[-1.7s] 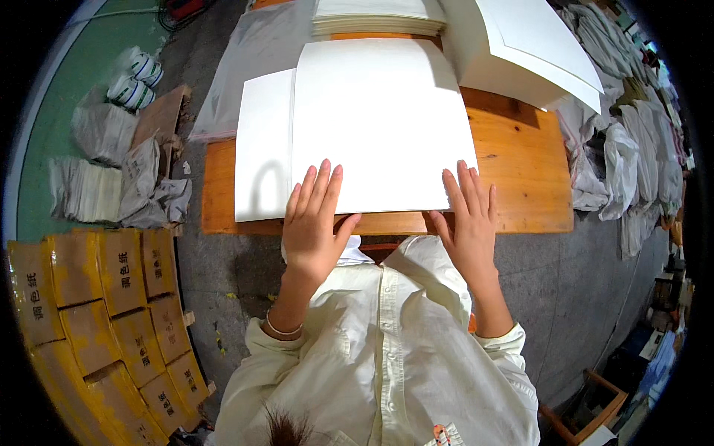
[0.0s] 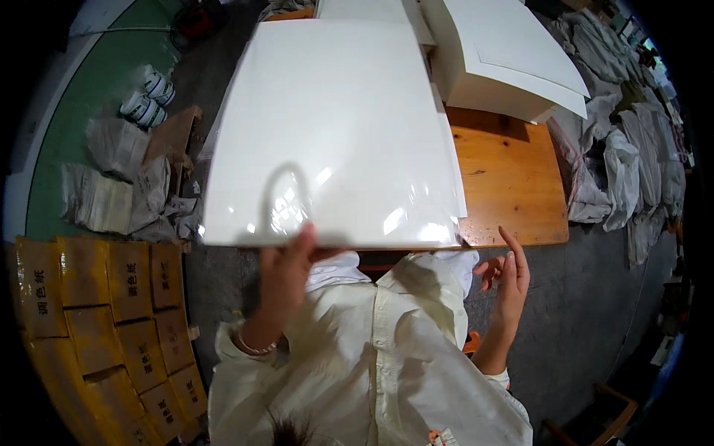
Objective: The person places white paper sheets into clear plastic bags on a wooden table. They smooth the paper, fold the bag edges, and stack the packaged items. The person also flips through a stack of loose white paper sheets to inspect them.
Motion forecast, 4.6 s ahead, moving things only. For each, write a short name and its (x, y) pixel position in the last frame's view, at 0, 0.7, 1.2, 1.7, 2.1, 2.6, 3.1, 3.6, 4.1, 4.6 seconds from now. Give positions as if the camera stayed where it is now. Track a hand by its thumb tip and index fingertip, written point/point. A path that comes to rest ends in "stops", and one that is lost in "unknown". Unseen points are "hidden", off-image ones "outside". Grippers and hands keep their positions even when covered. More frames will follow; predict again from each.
white paper pack in clear plastic: (332, 134) (374, 3) (370, 18) stops
left hand: (309, 227)/(316, 221) (361, 24)/(364, 27) (352, 38)/(349, 57) (239, 131)/(246, 137) (238, 170)/(236, 159) (244, 197)/(237, 174) (352, 219)/(347, 178) (386, 220)/(384, 186) (386, 222)/(382, 186) (379, 213)/(377, 185)
right hand: (505, 254)/(498, 230) (504, 308)/(504, 300) (472, 292)/(476, 291) (508, 272)/(506, 273) (570, 300)/(593, 301) (562, 242)/(582, 237) (490, 209)/(498, 186) (466, 183)/(459, 164) (458, 197)/(465, 159) (443, 196)/(467, 152)

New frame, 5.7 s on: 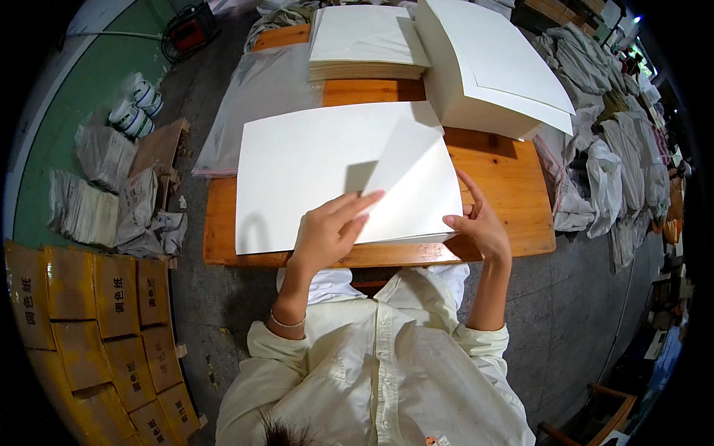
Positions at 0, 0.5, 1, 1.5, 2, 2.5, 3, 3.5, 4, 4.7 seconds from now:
left hand: (370, 223)/(374, 185) (360, 212)/(365, 177) (381, 244)/(381, 195) (369, 222)/(376, 189) (358, 212)/(366, 180) (382, 245)/(386, 198) (360, 216)/(369, 188) (377, 236)/(383, 198) stops

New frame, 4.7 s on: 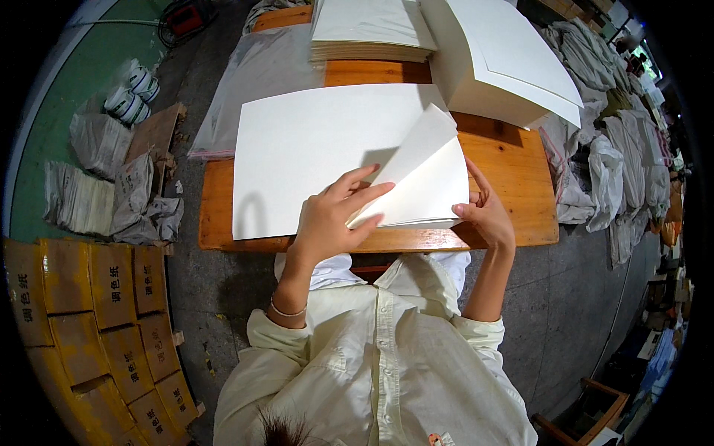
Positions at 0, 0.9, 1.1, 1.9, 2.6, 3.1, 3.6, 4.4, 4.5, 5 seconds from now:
left hand: (378, 217)/(389, 182) (375, 219)/(383, 184) (370, 210)/(382, 181) (378, 229)/(390, 191) (381, 223)/(392, 192) (371, 210)/(389, 189) (371, 207)/(386, 185) (369, 203)/(385, 182) (367, 204)/(385, 183) (376, 217)/(390, 189)

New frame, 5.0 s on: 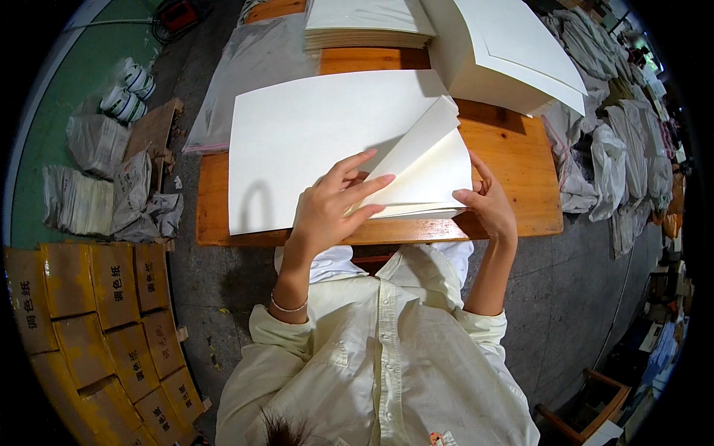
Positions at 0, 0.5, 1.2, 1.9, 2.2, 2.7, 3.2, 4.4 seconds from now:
left hand: (376, 208)/(390, 178) (369, 197)/(390, 177) (372, 199)/(390, 177) (371, 198)/(387, 179) (381, 224)/(395, 184) (377, 216)/(395, 185) (359, 188)/(389, 173) (375, 206)/(391, 175)
right hand: (454, 196)/(463, 152) (453, 197)/(464, 152) (455, 199)/(464, 151) (455, 200)/(463, 150) (454, 198)/(463, 151) (465, 182)/(478, 145) (472, 181)/(487, 145) (449, 189)/(468, 144)

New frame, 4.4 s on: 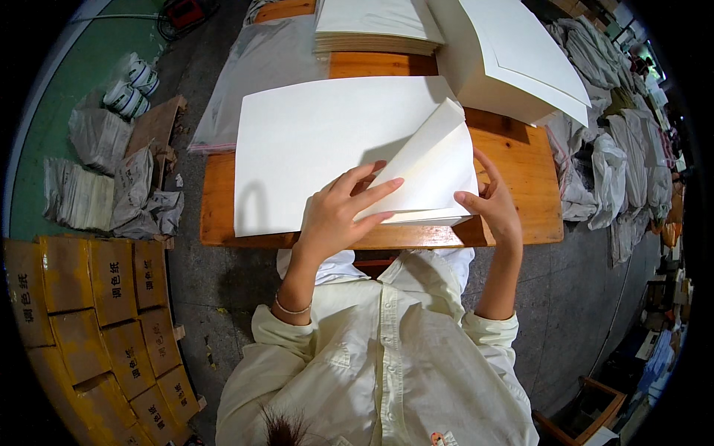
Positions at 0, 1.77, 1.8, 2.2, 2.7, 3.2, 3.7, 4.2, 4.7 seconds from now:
batch of white paper sheets: (349, 148) (350, 149) (350, 149) (350, 148) (345, 145) (348, 107) (369, 90) (375, 110) (363, 121)
left hand: (381, 211)/(398, 181) (387, 222)/(401, 186) (386, 221)/(401, 186) (370, 197)/(393, 171) (380, 201)/(381, 161) (211, 126)/(199, 109) (228, 152)/(233, 123) (229, 160)/(231, 136) (229, 151)/(241, 138)
right hand: (454, 196)/(473, 152) (455, 196)/(470, 156) (455, 196)/(469, 156) (484, 172)/(479, 157) (471, 107)/(437, 124) (493, 116)/(484, 105) (505, 154)/(500, 133) (502, 162)/(499, 137) (507, 183)/(508, 169)

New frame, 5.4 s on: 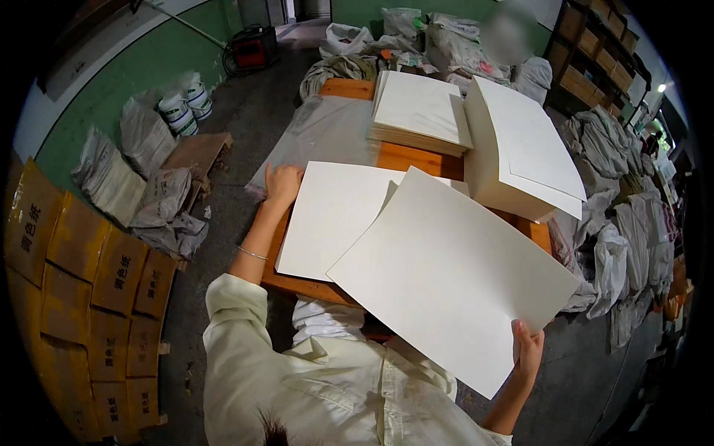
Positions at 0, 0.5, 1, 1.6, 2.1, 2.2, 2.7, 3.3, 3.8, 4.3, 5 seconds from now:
batch of white paper sheets: (446, 273) (450, 278) (504, 293) (467, 340) (451, 353) (450, 344) (449, 307) (441, 309) (426, 301) (421, 299) (405, 290)
clear plastic bag: (318, 136) (327, 133) (367, 222) (376, 223) (377, 220) (379, 219) (366, 214) (365, 211) (357, 206) (343, 202) (345, 208)
left hand: (302, 172)/(298, 176) (298, 90)/(286, 103) (358, 240)/(330, 241) (382, 267)/(376, 240) (373, 252)/(369, 255) (370, 251)/(366, 252) (359, 256)/(359, 250) (353, 264)/(351, 259) (370, 271)/(370, 264) (371, 240)/(371, 234) (381, 233)/(389, 220)
right hand: (520, 320)/(518, 321) (523, 328)/(522, 323) (554, 357)/(538, 350) (548, 378)/(534, 368) (533, 365)/(524, 360) (532, 360)/(525, 357) (524, 345)/(518, 342) (510, 354)/(505, 350) (489, 344)/(483, 339) (485, 344)/(481, 338) (468, 338)/(461, 331)

